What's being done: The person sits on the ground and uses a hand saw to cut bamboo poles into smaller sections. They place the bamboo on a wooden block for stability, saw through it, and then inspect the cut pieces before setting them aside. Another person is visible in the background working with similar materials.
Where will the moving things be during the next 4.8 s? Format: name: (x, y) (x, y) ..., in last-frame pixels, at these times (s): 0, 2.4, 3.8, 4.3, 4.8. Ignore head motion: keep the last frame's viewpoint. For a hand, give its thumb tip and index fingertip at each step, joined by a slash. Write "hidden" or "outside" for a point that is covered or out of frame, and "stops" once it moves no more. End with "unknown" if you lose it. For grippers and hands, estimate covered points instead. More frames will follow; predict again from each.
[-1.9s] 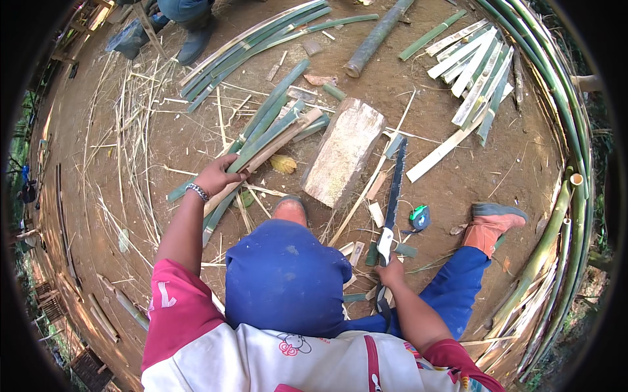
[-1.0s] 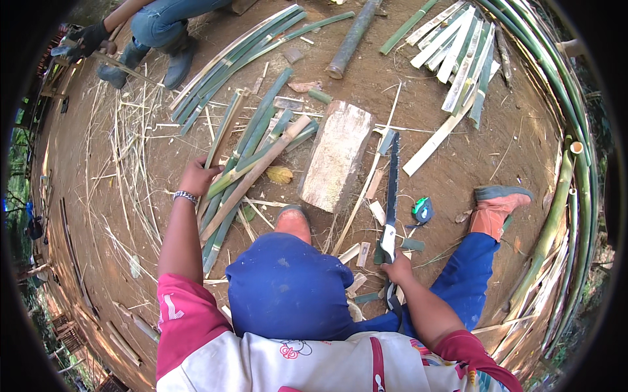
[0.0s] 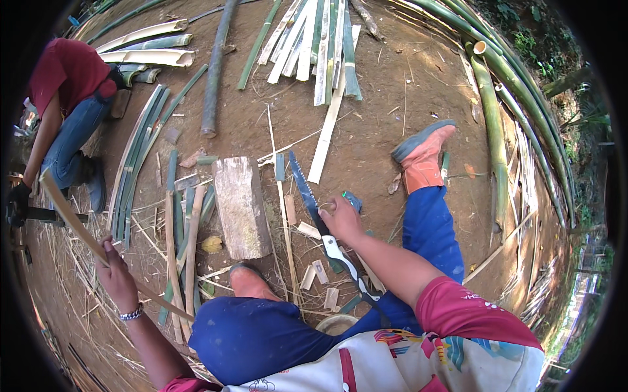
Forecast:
long narrow bamboo strip: (103, 255) hidden (492, 171) (505, 204) (422, 215)
wide green bamboo strip with node: (330, 127) (330, 127) hidden (578, 331) (532, 338)
left hand: (106, 247)/(110, 240) (133, 148)/(112, 100) (434, 289)/(411, 277) (441, 307)/(423, 291) (434, 233)/(418, 244)
right hand: (322, 213)/(331, 202) (551, 274)/(559, 258) unknown

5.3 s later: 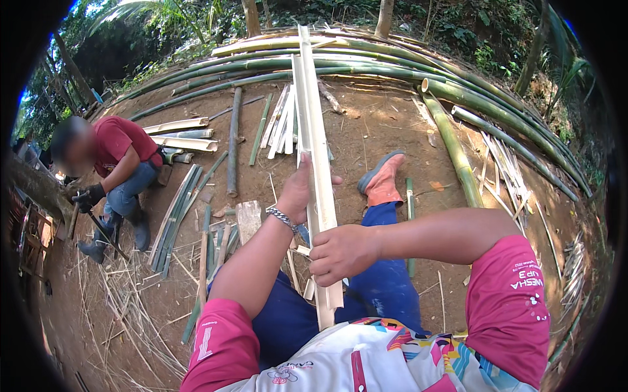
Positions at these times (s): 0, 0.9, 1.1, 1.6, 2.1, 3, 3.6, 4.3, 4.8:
long narrow bamboo strip: (320, 167) (287, 186) (281, 189) (276, 187) (242, 152) (234, 173) (237, 170) (230, 145) (237, 138)
wide green bamboo strip with node: (309, 181) (283, 195) (277, 195) (272, 194) (240, 163) (234, 182) (234, 177) (229, 159) (235, 152)
left hand: (302, 152)/(328, 169) (288, 162)/(286, 163) (276, 157)/(275, 157) (270, 157)/(270, 158) (258, 154)/(263, 164) (228, 151)/(235, 160) (243, 153)/(248, 161) (278, 168)/(274, 175) (284, 169)/(287, 182)
right hand: (330, 273)/(326, 274) (342, 263)/(336, 238) (336, 265)/(339, 243) (326, 270)/(329, 252) (330, 271)/(334, 252) (334, 258)/(335, 251) (329, 255)/(327, 252) (342, 252)/(338, 255) (344, 255)/(340, 256)

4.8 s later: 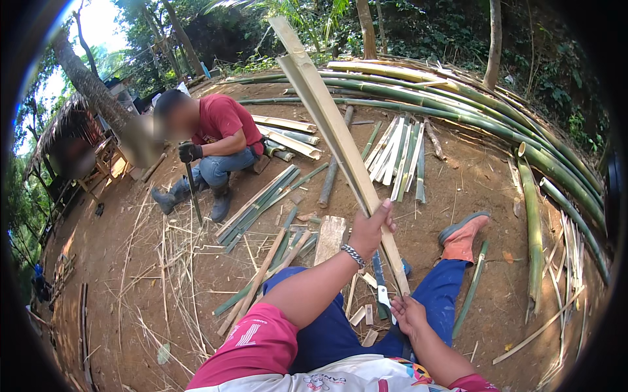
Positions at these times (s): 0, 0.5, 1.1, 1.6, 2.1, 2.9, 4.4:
hand saw with white and black handle: (381, 284) (381, 284) (381, 284) (381, 284) (381, 284) (381, 284) (383, 267)
long narrow bamboo strip: (349, 157) (349, 156) (440, 162) (509, 217) (516, 229) (460, 193) (338, 241)
wide green bamboo strip with node: (344, 169) (345, 170) (420, 177) (484, 223) (489, 236) (437, 206) (292, 284)
left hand: (388, 200)/(386, 212) (388, 201)/(384, 212) (409, 238)/(398, 245) (413, 266)/(408, 262) (407, 264)/(402, 257) (398, 240)/(398, 226) (296, 284)/(294, 278)
right hand: (405, 295)/(401, 295) (405, 292)/(400, 293) (446, 221)/(465, 187) (487, 212)/(498, 205) (493, 227)/(502, 223) (417, 206)/(421, 194) (394, 305)/(395, 292)

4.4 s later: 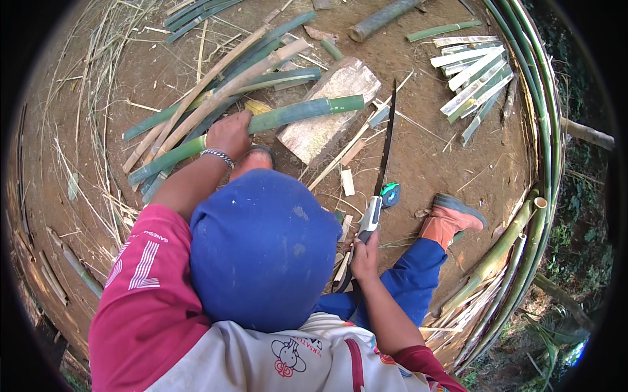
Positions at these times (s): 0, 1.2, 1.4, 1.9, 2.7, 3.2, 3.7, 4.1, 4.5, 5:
hand saw with white and black handle: (378, 191) (345, 160) (351, 191) (351, 191) (336, 117) (335, 118) (335, 110) (346, 161) (349, 183) (344, 171)
right hand: (355, 241)/(365, 222) (343, 210)/(353, 200) (347, 233)/(353, 225) (345, 235)/(352, 225) (338, 172)/(343, 166) (340, 173)/(343, 167) (335, 165)/(340, 160) (345, 207)/(350, 201) (347, 226)/(350, 222) (343, 216)/(347, 211)

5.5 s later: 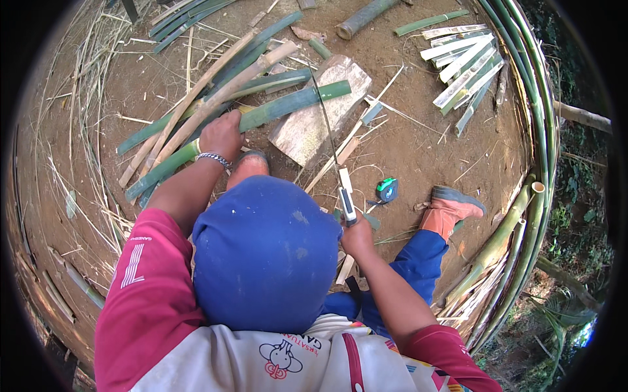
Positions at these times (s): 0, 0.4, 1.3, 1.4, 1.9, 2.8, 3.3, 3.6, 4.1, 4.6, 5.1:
hand saw with white and black handle: (339, 181) (350, 185) (326, 117) (326, 118) (331, 147) (336, 140) (322, 126) (326, 133) (318, 112) (335, 174) (344, 199)
wide green bamboo strip with node: (228, 129) (225, 132) (227, 135) (225, 137) (215, 144) (221, 139) stops
left hand: (240, 130)/(234, 122) (236, 134)/(231, 127) (239, 136)/(234, 128) (237, 138)/(234, 132) (242, 139)/(233, 132) (251, 137)/(248, 127) (242, 134)/(239, 127) (242, 133)/(241, 127) (241, 131)/(240, 126) (242, 135)/(239, 128) (242, 130)/(240, 123)
right hand: (345, 222)/(346, 215) (360, 231)/(362, 224) (340, 176)/(341, 170) (337, 174)/(338, 167) (335, 194)/(337, 189) (327, 194)/(336, 191) (333, 181)/(334, 176) (332, 180)/(334, 177) (330, 172)/(331, 167) (340, 219)/(341, 208) (344, 226)/(346, 221)

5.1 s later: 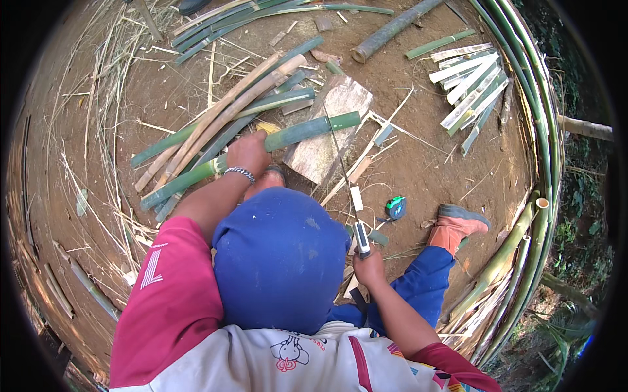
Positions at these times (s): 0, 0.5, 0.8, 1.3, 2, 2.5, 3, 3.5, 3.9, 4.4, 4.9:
hand saw with white and black handle: (355, 216) (351, 203) (355, 188) (334, 145) (370, 204) (383, 240) hidden hidden hidden hidden hidden
long narrow bamboo strip: (344, 121) (342, 109) (336, 98) (247, 158) (239, 160) (212, 174) (201, 285) (158, 283) (90, 287) (173, 179) (226, 188)
wide green bamboo strip with node: (240, 154) (240, 147) (239, 144) (244, 155) (236, 157) (207, 168) (190, 282) (147, 279) (82, 284) (163, 176) (215, 185)
left hand: (261, 146)/(259, 139) (262, 143)/(260, 136) (261, 140)/(258, 133) (261, 149)/(260, 142) (255, 157)/(251, 146) (222, 190)/(216, 166) (230, 309)/(212, 282) (196, 307)/(176, 287) (116, 311)/(108, 282) (195, 196)/(176, 169) (238, 209)/(205, 162)
right hand: (355, 241)/(357, 236) (353, 241)/(356, 238) (360, 237)/(364, 228) (342, 192)/(345, 187) (358, 229)/(365, 225) (412, 197)/(452, 157) outside (303, 325)/(295, 323) (413, 205)/(414, 202) (359, 248)/(364, 241) (357, 244)/(362, 235)

